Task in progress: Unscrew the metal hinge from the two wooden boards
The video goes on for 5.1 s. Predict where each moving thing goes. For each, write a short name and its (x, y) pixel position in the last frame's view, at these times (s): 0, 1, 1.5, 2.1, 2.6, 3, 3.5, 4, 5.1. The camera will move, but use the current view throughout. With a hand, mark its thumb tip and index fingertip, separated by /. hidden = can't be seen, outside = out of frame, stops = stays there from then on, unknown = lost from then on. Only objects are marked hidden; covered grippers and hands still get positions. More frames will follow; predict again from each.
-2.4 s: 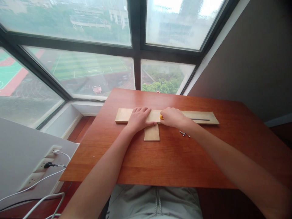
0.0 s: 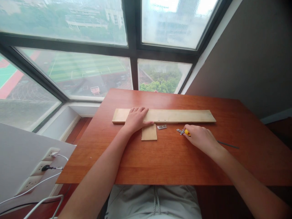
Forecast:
yellow and black screwdriver: (209, 139) (199, 120) (181, 110) (188, 112) (186, 113) (184, 114) (182, 117) (193, 127) (139, 120)
long wooden board: (164, 116) (164, 116) (164, 116) (164, 116) (150, 110) (132, 107) (125, 107) stops
left hand: (153, 121)/(149, 111) (153, 122)/(149, 110) (153, 122)/(149, 110) (153, 121)/(151, 110) (141, 115)/(138, 105) (123, 112)/(119, 102) (129, 115)/(130, 105) (162, 136)/(165, 127) (134, 125)/(138, 118)
right hand: (186, 133)/(187, 133) (204, 102)/(204, 106) (188, 114)/(183, 109) (186, 114)/(185, 113) (184, 116)/(183, 112) (182, 117)/(181, 113) (182, 120)/(181, 117) (192, 131)/(192, 125) (142, 124)/(142, 122)

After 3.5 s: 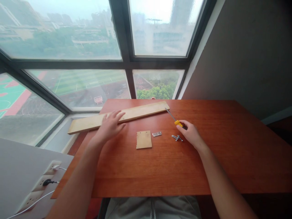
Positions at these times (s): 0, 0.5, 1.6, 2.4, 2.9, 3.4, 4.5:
yellow and black screwdriver: (178, 123) (190, 132) (136, 129) (146, 127) (137, 129) (144, 130) (142, 120)
metal hinge: (157, 134) (160, 132) hidden hidden hidden hidden (128, 128)
bunch of silver screws: (177, 138) (177, 138) (177, 138) (177, 138) (134, 131) stops
left hand: (125, 124)/(126, 115) (158, 143)/(162, 134) (130, 134)/(135, 126) (134, 134)/(135, 126) (133, 133)/(135, 126) (132, 133)/(134, 127) (129, 130)/(130, 126)
right hand: (178, 126)/(177, 123) (189, 136)/(189, 130) (139, 133)/(139, 131) (143, 130)/(145, 129) (137, 132)/(139, 130) (142, 131)/(143, 128) (142, 118)/(145, 116)

